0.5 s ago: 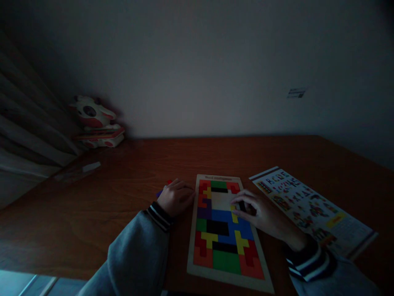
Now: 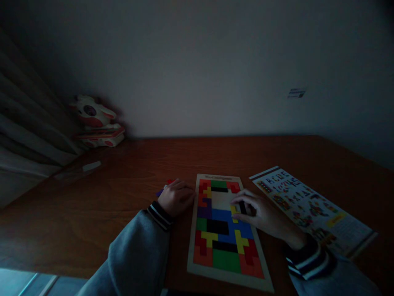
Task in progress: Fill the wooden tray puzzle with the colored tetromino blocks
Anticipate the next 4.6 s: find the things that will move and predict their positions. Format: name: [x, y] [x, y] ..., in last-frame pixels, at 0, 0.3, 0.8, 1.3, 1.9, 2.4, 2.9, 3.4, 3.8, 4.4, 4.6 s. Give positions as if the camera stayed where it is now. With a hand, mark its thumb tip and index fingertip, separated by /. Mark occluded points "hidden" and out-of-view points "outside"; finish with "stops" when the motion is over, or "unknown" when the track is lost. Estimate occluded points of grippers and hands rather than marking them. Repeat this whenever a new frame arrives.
yellow T-shaped block: [164, 217] [164, 217] [164, 217] [164, 222] [175, 213] [236, 206] [254, 201] [252, 202] [252, 199] [238, 176] [239, 179]
left hand: [194, 194]/[195, 196] [194, 195]/[196, 196] [165, 196]/[168, 195] [165, 226]/[170, 217] [171, 211]/[176, 208] [236, 198]/[237, 196] [239, 232]/[240, 222] [238, 232]/[240, 224] [238, 232]/[240, 225] [240, 234]/[240, 227] [239, 228]/[237, 222]
right hand: [234, 215]/[231, 206] [234, 218]/[232, 209] [235, 210]/[232, 206] [241, 196]/[237, 191] [238, 207]/[235, 199] [239, 202]/[234, 197] [251, 206]/[253, 213] [249, 207]/[249, 210] [251, 204]/[250, 210] [241, 179]/[240, 178] [243, 182]/[242, 180]

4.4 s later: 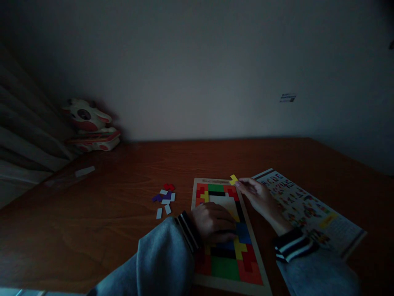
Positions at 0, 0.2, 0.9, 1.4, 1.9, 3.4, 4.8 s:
yellow T-shaped block: [233, 179] [235, 182] [228, 198] [228, 197] [228, 198] stops
left hand: [236, 238]/[236, 231] [235, 231]/[234, 226] [223, 207]/[226, 205] [228, 215]/[231, 213] [230, 220]/[231, 217] [166, 205]/[172, 199] [167, 202]/[172, 197]
right hand: [237, 182]/[236, 181] [239, 185]/[238, 183] [233, 203]/[225, 200] [231, 203]/[226, 198] [231, 200]/[230, 194] [241, 190]/[239, 190] [232, 216]/[231, 209]

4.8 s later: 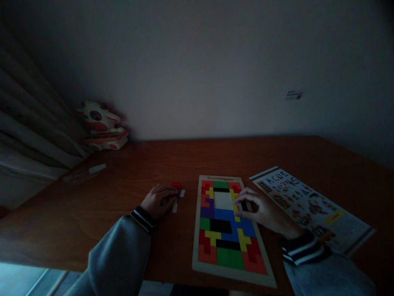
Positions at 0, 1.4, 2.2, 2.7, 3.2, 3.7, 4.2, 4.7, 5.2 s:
yellow T-shaped block: [234, 197] [246, 185] [240, 198] [236, 202] stops
red block: [177, 186] [177, 186] [177, 186] [177, 186] [177, 186] [177, 186] [177, 186] [175, 185] [192, 175]
left hand: [174, 197]/[178, 193] [175, 196]/[178, 194] [174, 196]/[177, 196] [174, 197]/[177, 196] [174, 197]/[177, 195] [177, 204]/[178, 194] [163, 196]/[169, 191] [179, 187]/[177, 180] [185, 182]/[187, 178]
right hand: [236, 211]/[235, 205] [253, 182]/[251, 184] [242, 202]/[239, 200] [242, 210]/[236, 207] [244, 214]/[235, 207] [246, 210]/[240, 207] [250, 206]/[246, 202] [253, 201]/[250, 200] [252, 201]/[249, 200]

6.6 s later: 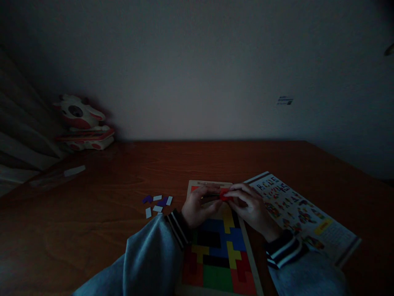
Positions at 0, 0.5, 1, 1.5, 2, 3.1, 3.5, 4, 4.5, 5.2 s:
yellow T-shaped block: [227, 210] [227, 210] [227, 210] [227, 210] [227, 210] [239, 193] [238, 193] [239, 193] [237, 191] [236, 191]
red block: [224, 195] [223, 194] [224, 197] [223, 196] [221, 195] [223, 200] stops
left hand: [222, 203]/[221, 194] [220, 200]/[222, 195] [223, 207]/[223, 195] [223, 212]/[224, 189] [219, 199]/[217, 189] [223, 204]/[222, 195] [226, 208]/[226, 202] [224, 212]/[228, 209] [223, 214]/[229, 209] [231, 231]/[232, 219]
right hand: [228, 200]/[224, 197] [228, 198]/[225, 192] [230, 197]/[223, 192] [226, 200]/[224, 193] [229, 203]/[226, 200] [244, 191]/[244, 190] [245, 190]/[244, 188] [246, 191]/[243, 187] [243, 193]/[242, 191] [243, 193]/[242, 192]

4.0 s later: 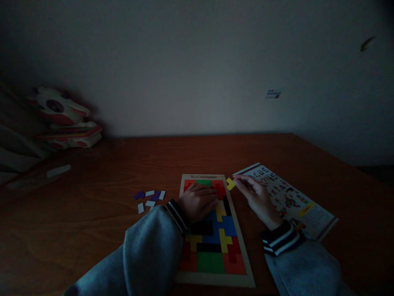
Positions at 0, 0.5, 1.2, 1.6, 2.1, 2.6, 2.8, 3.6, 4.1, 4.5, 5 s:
yellow T-shaped block: [220, 212] [220, 212] [221, 212] [219, 207] [185, 183] [197, 193] [197, 194] [197, 193] [192, 184] stops
yellow T-shaped block: [231, 184] [228, 183] [228, 183] [229, 182] [225, 186] [222, 196] [220, 205] [223, 192] [230, 197] [224, 189] [227, 198]
left hand: [216, 203]/[220, 199] [215, 205]/[221, 200] [223, 220]/[224, 209] [217, 200]/[216, 197] [186, 178]/[184, 177] [196, 187]/[195, 187] [196, 187]/[195, 187] [196, 187]/[195, 187] [189, 178]/[188, 180] stops
right hand: [236, 181]/[234, 178] [234, 183]/[234, 182] [234, 183]/[234, 183] [233, 183]/[234, 183] [232, 186]/[230, 185] [227, 194]/[225, 190] [224, 198]/[221, 195] [228, 193]/[227, 190] [230, 191]/[233, 190] [227, 196]/[225, 189] [227, 194]/[225, 190]

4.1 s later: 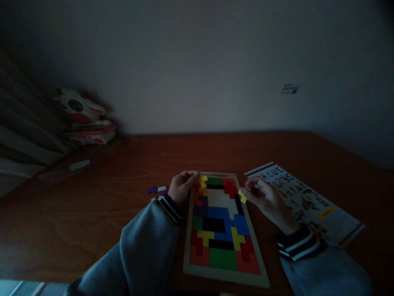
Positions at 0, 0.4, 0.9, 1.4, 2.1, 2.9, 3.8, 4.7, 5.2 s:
yellow T-shaped block: [203, 181] [205, 182] [205, 183] [207, 184] [207, 185] [207, 191] [237, 178] [240, 176] [240, 174]
yellow T-shaped block: [243, 196] [235, 187] [239, 196] [232, 209] stops
purple block: [165, 192] [165, 192] [165, 192] [165, 192] [165, 192] [165, 192] [165, 192] [167, 191] [211, 195]
left hand: [201, 175]/[199, 177] [202, 176]/[200, 178] [203, 177]/[201, 178] [204, 178]/[202, 179] [204, 179]/[202, 180] [209, 184]/[206, 184] [156, 193]/[161, 188] [166, 191]/[171, 188] [209, 194]/[211, 190]
right hand: [243, 190]/[246, 188] [239, 194]/[237, 188] [240, 192]/[237, 188] [229, 205]/[227, 200] [230, 207]/[231, 202] [236, 192]/[235, 188] [237, 182]/[237, 181] [240, 180]/[239, 179] [240, 178]/[239, 179]

